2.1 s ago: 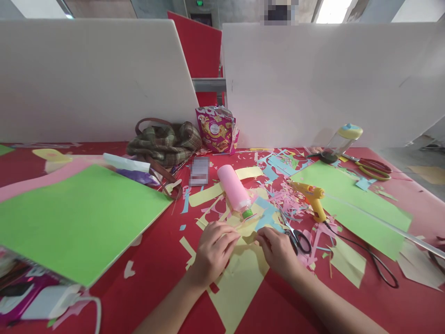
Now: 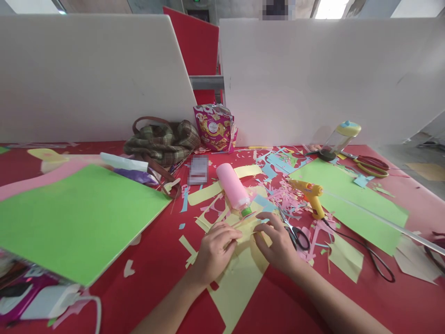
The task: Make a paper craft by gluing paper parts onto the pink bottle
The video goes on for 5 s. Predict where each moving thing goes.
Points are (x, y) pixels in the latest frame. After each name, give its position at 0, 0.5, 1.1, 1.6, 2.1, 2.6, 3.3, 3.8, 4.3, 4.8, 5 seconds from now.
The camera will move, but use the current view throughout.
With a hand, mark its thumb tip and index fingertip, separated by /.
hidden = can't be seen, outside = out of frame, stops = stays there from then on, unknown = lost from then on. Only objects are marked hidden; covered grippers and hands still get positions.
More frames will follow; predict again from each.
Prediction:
small folded yellow paper piece: (249, 236) (248, 240) (238, 226) (238, 225) (234, 222) (236, 225) (237, 225) (238, 227) (238, 231) (236, 228) (235, 227)
yellow hot glue gun: (310, 192) (310, 192) (310, 192) (308, 188) (313, 190) (284, 220) (277, 231) (278, 227) (280, 221) (278, 225) (277, 229)
left hand: (235, 238)/(243, 240) (240, 244)/(248, 243) (234, 226)/(238, 227) (234, 224)/(237, 227) (231, 221)/(235, 224) (232, 225)/(235, 225) (232, 226)/(236, 225) (233, 227)/(237, 227) (234, 229)/(238, 229) (233, 225)/(236, 225) (232, 225)/(236, 224)
right hand: (259, 234)/(255, 236) (255, 242)/(249, 240) (313, 217)/(324, 223) (306, 203)/(312, 208) (300, 207)/(295, 204) (279, 243)/(276, 245) (274, 253)/(276, 250) (275, 247)/(281, 250) (276, 240)/(284, 243) (275, 245)/(282, 251) (274, 251)/(282, 258)

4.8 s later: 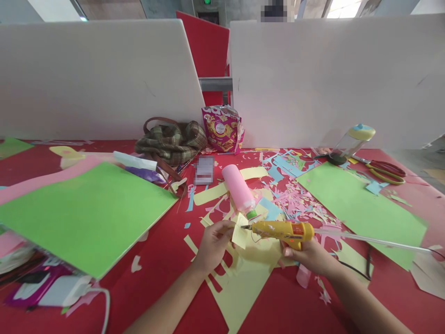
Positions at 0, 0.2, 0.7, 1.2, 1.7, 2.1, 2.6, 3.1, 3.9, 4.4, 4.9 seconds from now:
right hand: (281, 250)/(288, 257) (279, 257)/(287, 264) (282, 248)/(287, 252) (286, 253)/(278, 248) (282, 261)/(281, 259) (284, 256)/(289, 260) (282, 247)/(291, 251) (283, 255)/(289, 263) (285, 249)/(281, 245) (285, 258)/(282, 258) (285, 255)/(290, 264)

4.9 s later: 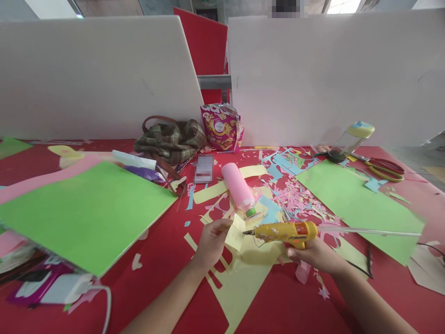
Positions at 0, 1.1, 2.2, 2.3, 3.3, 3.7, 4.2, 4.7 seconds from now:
small folded yellow paper piece: (235, 232) (236, 233) (236, 211) (235, 203) (230, 156) (225, 166) (225, 169) (227, 170)
yellow hot glue gun: (288, 232) (306, 199) stops
left hand: (239, 230)/(238, 228) (236, 227)/(240, 227) (221, 215)/(233, 215) (229, 211)/(244, 207) (224, 145)/(230, 153) (223, 155)/(228, 160) (224, 159)/(228, 164) (223, 162)/(226, 166)
right hand: (285, 252)/(289, 261) (299, 213)/(307, 222) (286, 240)/(280, 233) (263, 222)/(258, 218) (236, 161)/(235, 164) (232, 168)/(231, 170) (233, 170)/(232, 173) (235, 171)/(233, 168)

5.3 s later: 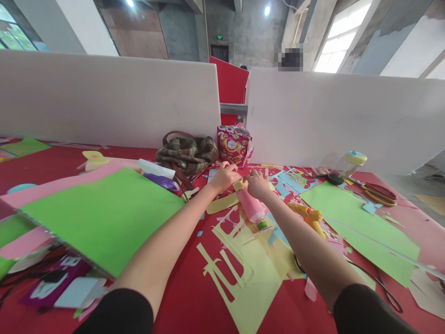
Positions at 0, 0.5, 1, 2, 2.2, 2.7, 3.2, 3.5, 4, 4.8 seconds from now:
small folded yellow paper piece: (240, 185) (242, 184) (242, 183) (245, 179) (245, 179) (243, 181) (241, 179) (243, 177) (244, 179) (256, 190)
pink paper-covered bottle with green cap: (251, 204) (251, 204) (251, 204) (251, 204) (251, 204) (252, 205) (252, 204) (252, 205) (253, 204) (257, 219)
left hand: (238, 177)/(239, 181) (240, 177)/(241, 181) (241, 175)/(242, 180) (232, 191)/(243, 186) (233, 193)/(242, 190) (231, 198)/(239, 195) (232, 195)/(240, 189) (235, 194)/(242, 186) (240, 190)/(240, 181) (253, 201)/(251, 191)
right hand: (250, 185)/(243, 181) (253, 187)/(247, 183) (243, 183)/(247, 183) (252, 181)/(251, 183) (253, 182)/(251, 183) (253, 183)/(251, 184) (250, 186)/(247, 186) (250, 187)/(246, 185) (267, 205)/(259, 202) (268, 228)/(264, 223)

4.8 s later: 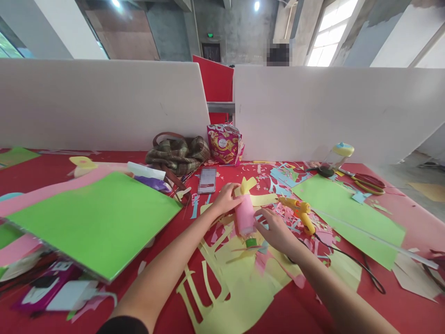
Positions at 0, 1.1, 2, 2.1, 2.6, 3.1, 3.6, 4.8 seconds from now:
small folded yellow paper piece: (246, 186) hidden (244, 188) (243, 188) (244, 188) (244, 190) (243, 187) (235, 190)
left hand: (243, 197)/(241, 187) (241, 202)/(241, 193) (242, 199)/(241, 189) (241, 198)/(241, 189) (242, 196)/(241, 191) (242, 193)/(242, 191) (242, 192)/(241, 191) (219, 190)/(219, 197)
right hand: (257, 222)/(253, 217) (242, 194)/(240, 200) (257, 186)/(251, 180) (256, 190)/(249, 186) (253, 197)/(249, 184) (249, 197)/(245, 187) (247, 196)/(243, 194) (304, 230)/(313, 236)

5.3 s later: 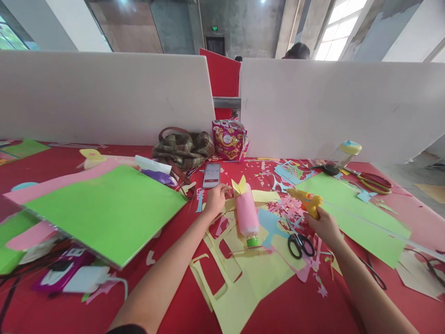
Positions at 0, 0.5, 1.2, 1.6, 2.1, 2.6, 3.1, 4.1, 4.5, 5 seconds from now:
yellow hot glue gun: (309, 200) (307, 176) (283, 179) (278, 180) (278, 181) (281, 182) stops
left hand: (227, 189)/(231, 191) (240, 193)/(239, 182) (246, 192)/(246, 183) (246, 192)/(246, 183) (245, 191)/(245, 183) (246, 191)/(245, 183) (244, 192)/(243, 183) (241, 192)/(232, 185) (240, 190)/(237, 188) (240, 189)/(239, 188)
right hand: (303, 214)/(310, 217) (298, 196)/(303, 195) (279, 193)/(288, 195) (277, 190)/(285, 193) (277, 191)/(286, 194) (280, 192)/(290, 195) (280, 190)/(285, 192) (253, 189)/(247, 187) (244, 186)/(239, 183) (240, 187)/(240, 185)

